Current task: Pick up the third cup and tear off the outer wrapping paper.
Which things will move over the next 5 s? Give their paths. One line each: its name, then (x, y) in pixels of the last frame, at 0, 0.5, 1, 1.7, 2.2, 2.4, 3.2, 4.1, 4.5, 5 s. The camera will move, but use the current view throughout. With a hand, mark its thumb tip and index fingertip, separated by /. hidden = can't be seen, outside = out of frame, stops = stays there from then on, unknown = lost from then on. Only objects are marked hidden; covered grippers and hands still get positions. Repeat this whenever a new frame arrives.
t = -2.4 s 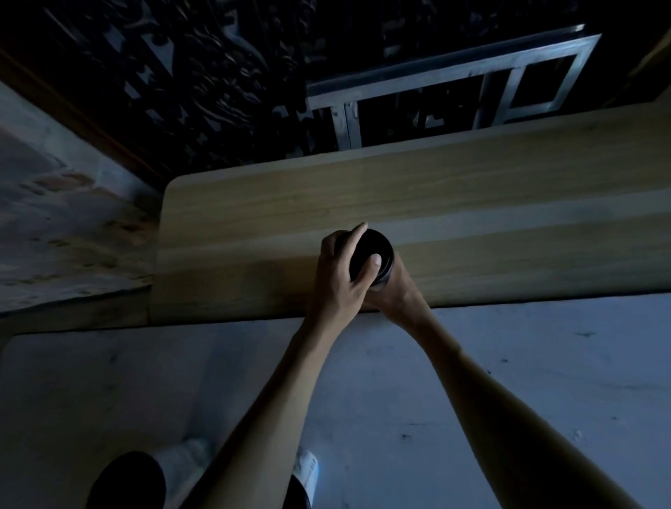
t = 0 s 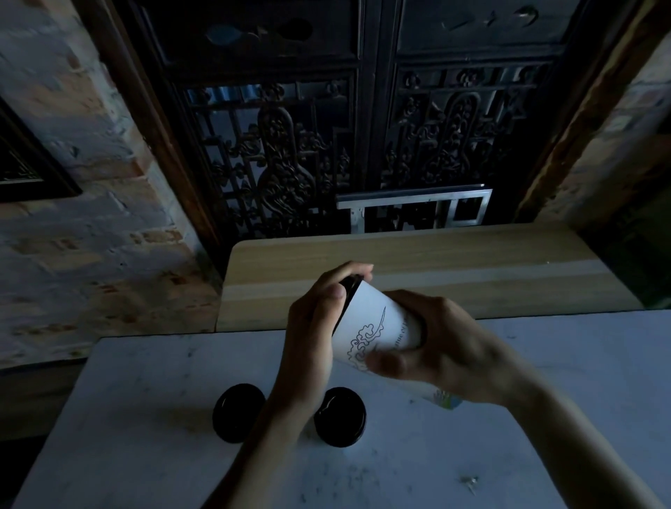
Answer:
white printed paper cup with black lid: hidden (368, 317) (378, 316) (368, 309) (372, 307) (367, 304) (362, 303) (363, 307) (370, 305) (377, 314)

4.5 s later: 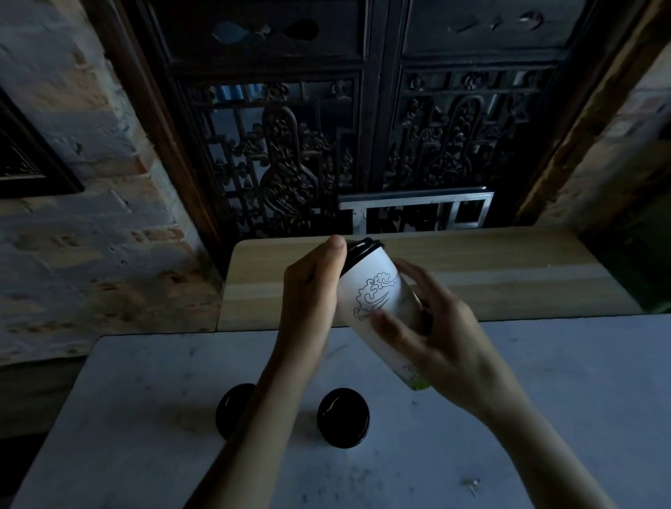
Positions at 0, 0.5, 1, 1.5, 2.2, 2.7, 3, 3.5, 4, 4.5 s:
white printed paper cup with black lid: (382, 306) (388, 316) (390, 327) (423, 277) (453, 281) (452, 281) (457, 274) (464, 278) (459, 277) (461, 269)
left hand: (348, 224)/(351, 252) (347, 240)/(373, 249) (339, 263)/(373, 254) (372, 279)/(411, 281) (395, 277)/(454, 296) (388, 273)/(440, 294) (389, 270)/(432, 281) (395, 268)/(450, 294) (389, 268)/(445, 289) (401, 266)/(417, 264)
right hand: (372, 318)/(378, 268) (380, 320)/(375, 280) (417, 287)/(390, 293) (421, 266)/(421, 226) (477, 237)/(439, 230) (466, 243)/(448, 224) (466, 239)/(451, 237) (498, 243)/(459, 227) (486, 245)/(447, 231) (465, 232)/(449, 230)

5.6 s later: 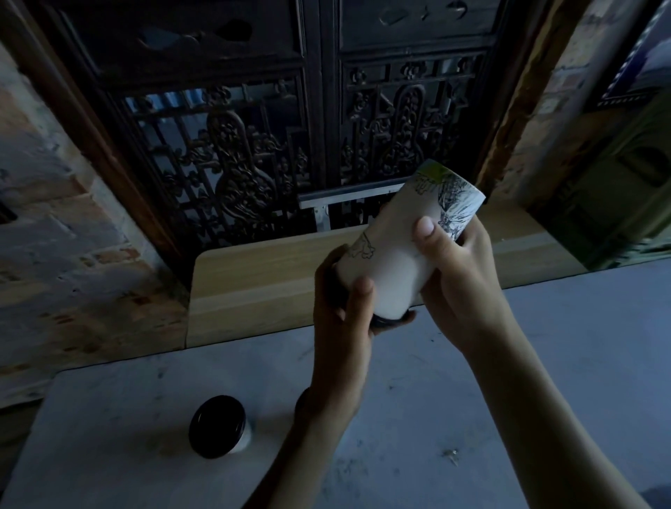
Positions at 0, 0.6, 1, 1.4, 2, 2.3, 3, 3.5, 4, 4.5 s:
white printed paper cup with black lid: (406, 246) (411, 247) (417, 260) (438, 266) (454, 270) (435, 268) (445, 311) (437, 336) (417, 382) (416, 396)
left hand: (381, 267)/(357, 246) (382, 266)/(371, 253) (356, 276)/(418, 288) (384, 281)/(419, 280) (415, 292)/(428, 276) (425, 290)/(414, 274) (424, 302)/(415, 286) (419, 340)/(411, 321) (395, 385)/(395, 375) (398, 401)/(399, 393)
right hand: (411, 209)/(398, 203) (412, 221)/(394, 222) (411, 238)/(402, 216) (435, 243)/(427, 217) (454, 261)/(458, 236) (445, 280)/(453, 234) (487, 296)/(452, 280) (461, 325)/(441, 316) (436, 369)/(421, 366) (432, 381)/(420, 381)

